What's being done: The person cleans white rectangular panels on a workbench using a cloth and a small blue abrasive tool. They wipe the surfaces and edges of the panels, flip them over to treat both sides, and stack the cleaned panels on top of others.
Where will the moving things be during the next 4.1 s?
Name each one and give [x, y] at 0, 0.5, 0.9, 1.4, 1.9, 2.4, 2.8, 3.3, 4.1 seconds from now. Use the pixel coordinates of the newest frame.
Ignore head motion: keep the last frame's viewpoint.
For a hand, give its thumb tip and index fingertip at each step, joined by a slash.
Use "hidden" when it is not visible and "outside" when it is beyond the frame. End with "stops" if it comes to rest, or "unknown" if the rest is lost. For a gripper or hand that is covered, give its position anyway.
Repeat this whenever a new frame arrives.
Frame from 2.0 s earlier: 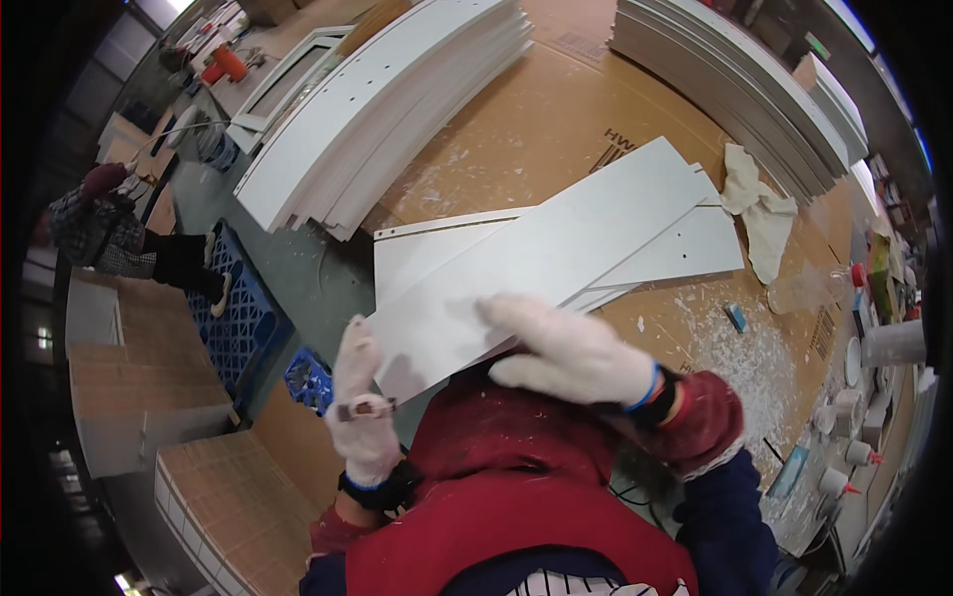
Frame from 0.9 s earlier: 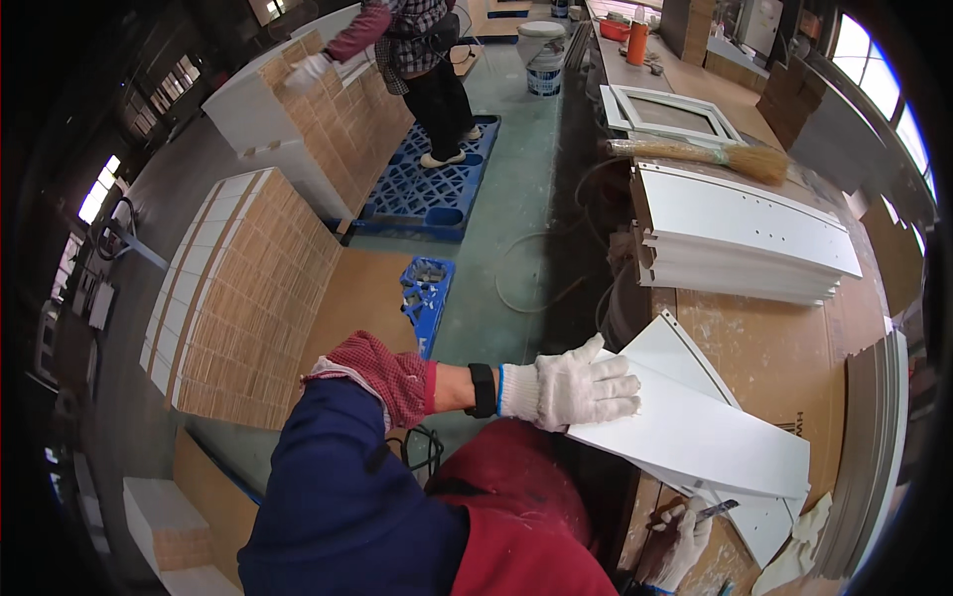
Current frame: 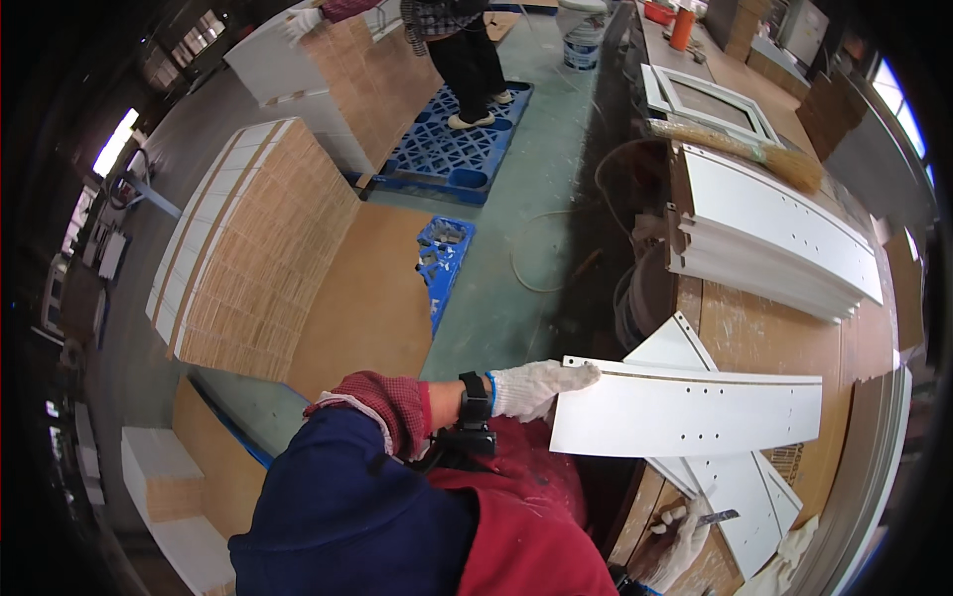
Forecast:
small metal scraper blade: [719, 517] [689, 511] [697, 478] [605, 418] [506, 334] [542, 345] [560, 362] [564, 365] [559, 347]
clear plastic bottle with red cap: outside outside outside outside outside outside [769, 504] [766, 462] outside
left hand: [598, 373]/[597, 394] [574, 407]/[586, 395] [567, 399]/[575, 388] [587, 436]/[579, 432] [521, 305]/[531, 312] [566, 368]/[550, 371] [592, 379]/[575, 380] [595, 382]/[581, 381] [582, 367]/[576, 359]
right hand: [699, 514]/[700, 502] [673, 523]/[686, 505] [680, 499]/[690, 483] [594, 451]/[602, 422] [684, 547]/[697, 539] outside [761, 524]/[801, 489] [780, 468]/[786, 429] outside

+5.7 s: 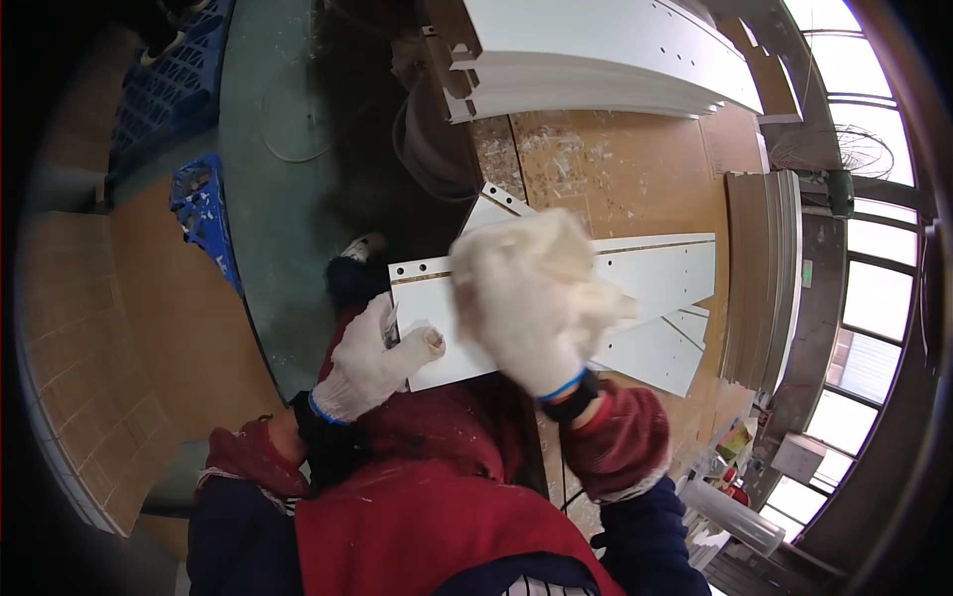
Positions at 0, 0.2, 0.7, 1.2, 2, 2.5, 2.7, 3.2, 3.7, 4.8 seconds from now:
white grooved panel with drilled holes: [573, 298] [549, 306] [557, 302] [557, 302] [559, 303] [598, 286] [605, 284] [598, 282] [605, 278] [597, 326]
small metal scraper blade: [390, 322] [386, 321] [392, 312] [394, 311] [392, 303] [322, 309] [307, 306] [313, 301] [316, 304] [382, 299]
cream cloth: [548, 268] [582, 254] [531, 246] [513, 245] [653, 265] [705, 302] [714, 296] [723, 274] [714, 296] [486, 378]
left hand: [435, 336]/[423, 298] [427, 337]/[420, 300] [433, 331]/[431, 294] [430, 328]/[431, 293] [432, 323]/[426, 288] [352, 314]/[354, 287] [336, 302]/[329, 273] [345, 313]/[339, 269] [347, 312]/[342, 273] [409, 296]/[410, 308]
right hand: [490, 288]/[492, 265] [532, 247]/[546, 224] [499, 254]/[509, 225] [471, 269]/[477, 234] [611, 244]/[616, 217] [673, 280]/[680, 268] [706, 266]/[703, 259] [699, 251]/[698, 242] [692, 274]/[691, 271] [419, 402]/[411, 382]

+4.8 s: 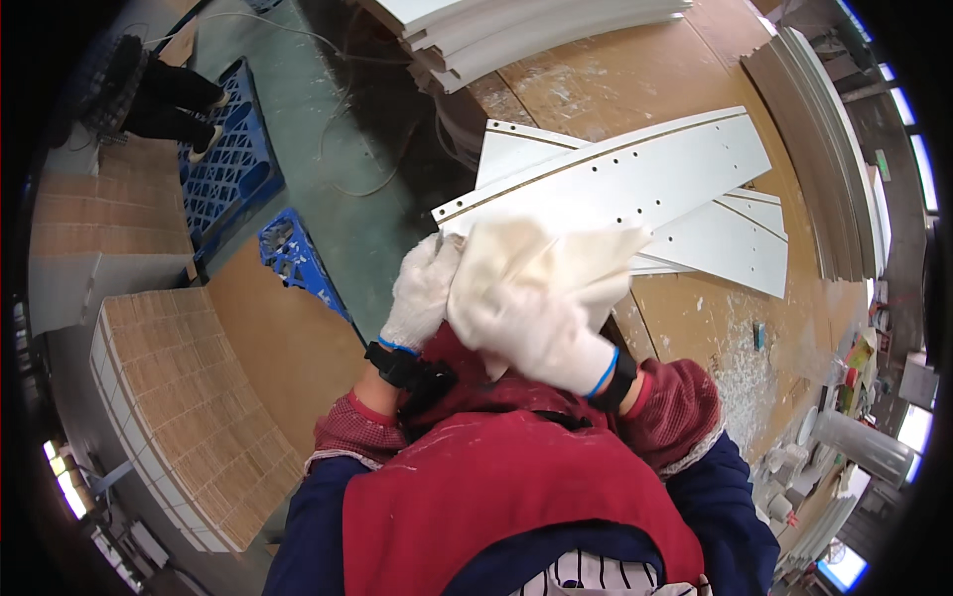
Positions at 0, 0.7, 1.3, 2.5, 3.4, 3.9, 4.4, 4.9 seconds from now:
small metal scraper blade: [439, 243] [396, 318] [579, 208] [661, 134] [425, 244] [490, 181] [450, 193] [432, 213]
cream cloth: [536, 276] [768, 260] [770, 252] stops
left hand: [458, 230]/[470, 249] [339, 272]/[395, 239] [448, 268]/[422, 236] [503, 262]/[506, 263] [506, 276]/[506, 258] [504, 273]/[510, 264] [506, 272]/[504, 262] [510, 283]/[504, 263]
right hand: [498, 335]/[485, 316] [774, 257]/[799, 229] [587, 247]/[582, 245] [680, 152]/[678, 145] [462, 265]/[447, 243] [505, 197]/[509, 182] [483, 221]/[481, 211] [456, 241]/[450, 218]

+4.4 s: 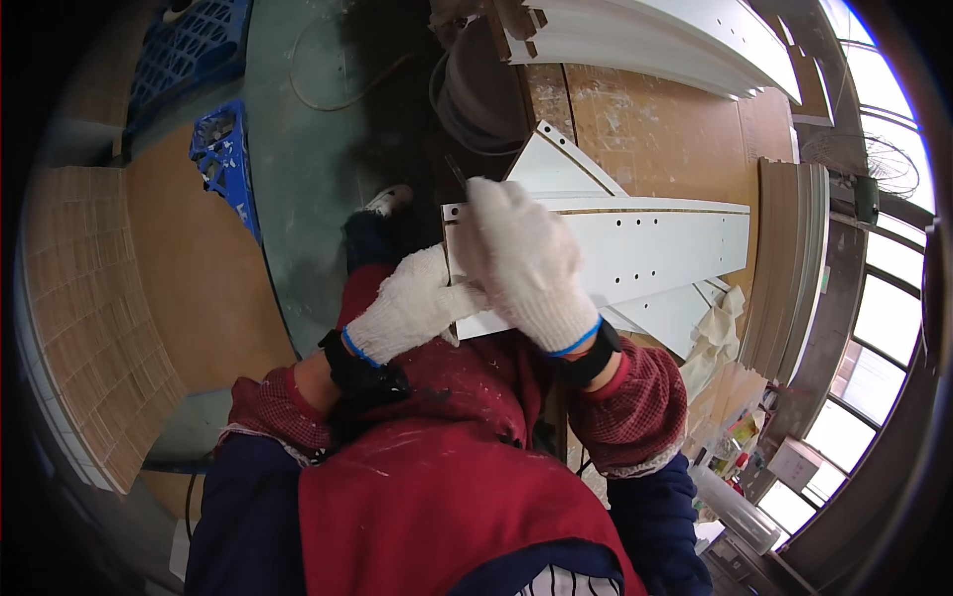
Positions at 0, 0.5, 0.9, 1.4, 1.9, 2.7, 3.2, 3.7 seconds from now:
white grooved panel with drilled holes: [615, 255] [613, 252] [612, 252] [614, 255] [612, 253] [614, 256] [643, 253] [602, 245]
small metal scraper blade: [459, 176] [434, 195] [583, 181] [705, 203] [477, 179] [653, 216] [501, 289] [610, 226]
left hand: [491, 289]/[483, 270] [490, 301]/[484, 272] [497, 293]/[497, 275] [494, 294]/[495, 274] [486, 291]/[486, 265] [418, 224]/[457, 255] [457, 270]/[453, 276] [360, 289]/[361, 266]
right hand: [484, 223]/[487, 212] [453, 241]/[453, 210] [589, 206]/[595, 181] [697, 209]/[703, 200] [492, 224]/[487, 185] [643, 235]/[645, 221] [517, 326]/[516, 294] [610, 273]/[616, 259]

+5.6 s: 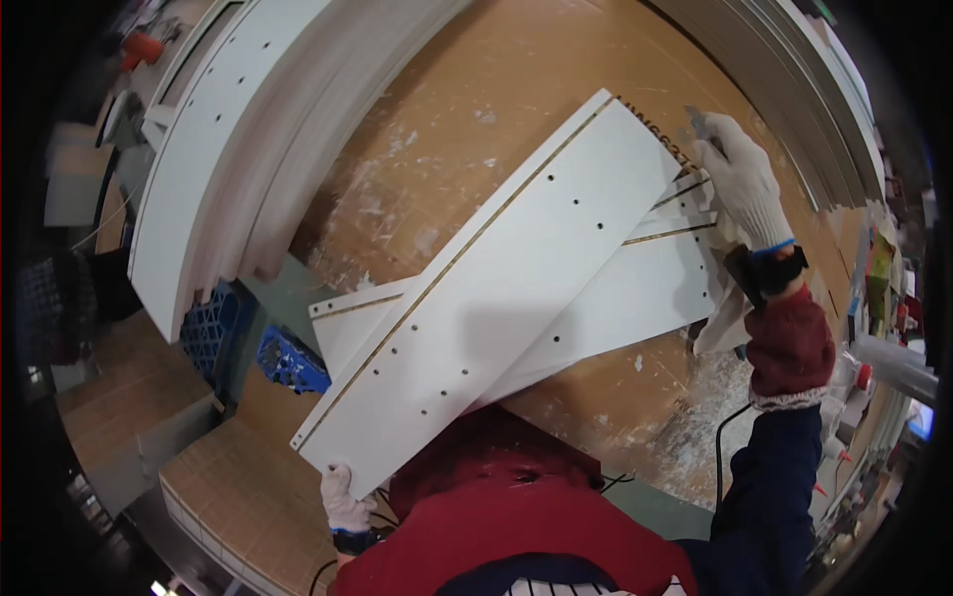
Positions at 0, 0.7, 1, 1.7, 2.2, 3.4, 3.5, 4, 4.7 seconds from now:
white grooved panel with drilled holes: [484, 291] [460, 401] [606, 425] [515, 333] [467, 355] [496, 329] [499, 321] [467, 363] [466, 329]
small metal scraper blade: [700, 125] [638, 347] [619, 360] [570, 390] [531, 412] [725, 55] [720, 48] [586, 90] [591, 255]
left hand: [341, 467]/[348, 452] [374, 525]/[357, 497] [393, 547]/[392, 524] [372, 491]/[371, 469] [386, 489]/[375, 469] [371, 480]/[364, 461] [371, 481]/[364, 462] [380, 480]/[366, 462] [387, 489]/[369, 459]
right hand: [700, 140]/[704, 127] [626, 383]/[615, 333] [693, 360]/[707, 287] [553, 340]/[525, 293] [529, 441]/[526, 427] [718, 61]/[725, 56] [715, 55]/[721, 49] [605, 108]/[606, 97] [357, 555]/[353, 551]

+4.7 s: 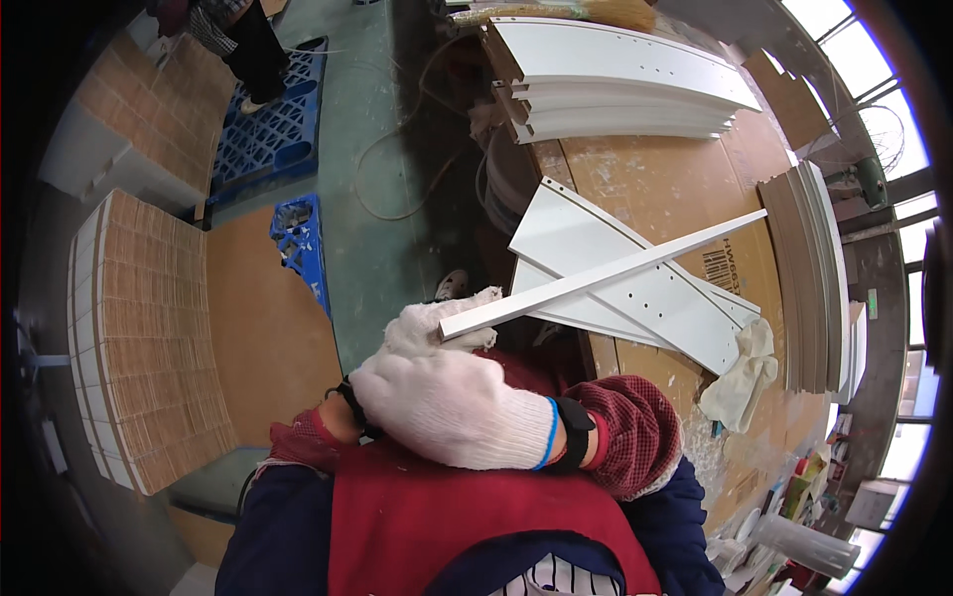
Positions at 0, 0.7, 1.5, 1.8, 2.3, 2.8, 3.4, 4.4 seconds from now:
white grooved panel with drilled holes: [625, 265] [584, 215] [602, 38] [602, 38] [620, 44] stops
white grooved panel with drilled holes: [640, 283] [640, 283] [640, 283] [640, 283] [640, 283] [619, 287] [599, 300] [609, 304]
small metal scraper blade: [712, 267] [670, 338] [653, 332] [645, 321] [668, 342] [732, 323] [684, 306] [734, 304]
cream cloth: [743, 375] [743, 375] [743, 375] [743, 375] [743, 375] [756, 360] [770, 370] [770, 370]
left hand: [485, 337]/[484, 303] [455, 256]/[480, 262] [462, 32]/[474, 33] [474, 22]/[475, 44] [563, 116]/[528, 108] [518, 228]/[495, 201] [447, 222]/[440, 227] [461, 247]/[461, 252]
right hand: [397, 385]/[398, 376] [673, 348]/[664, 342] [654, 348]/[645, 345] [647, 337]/[637, 333] [668, 354]/[658, 351] [729, 330]/[722, 335] [682, 327]/[684, 322] [731, 311]/[735, 313]

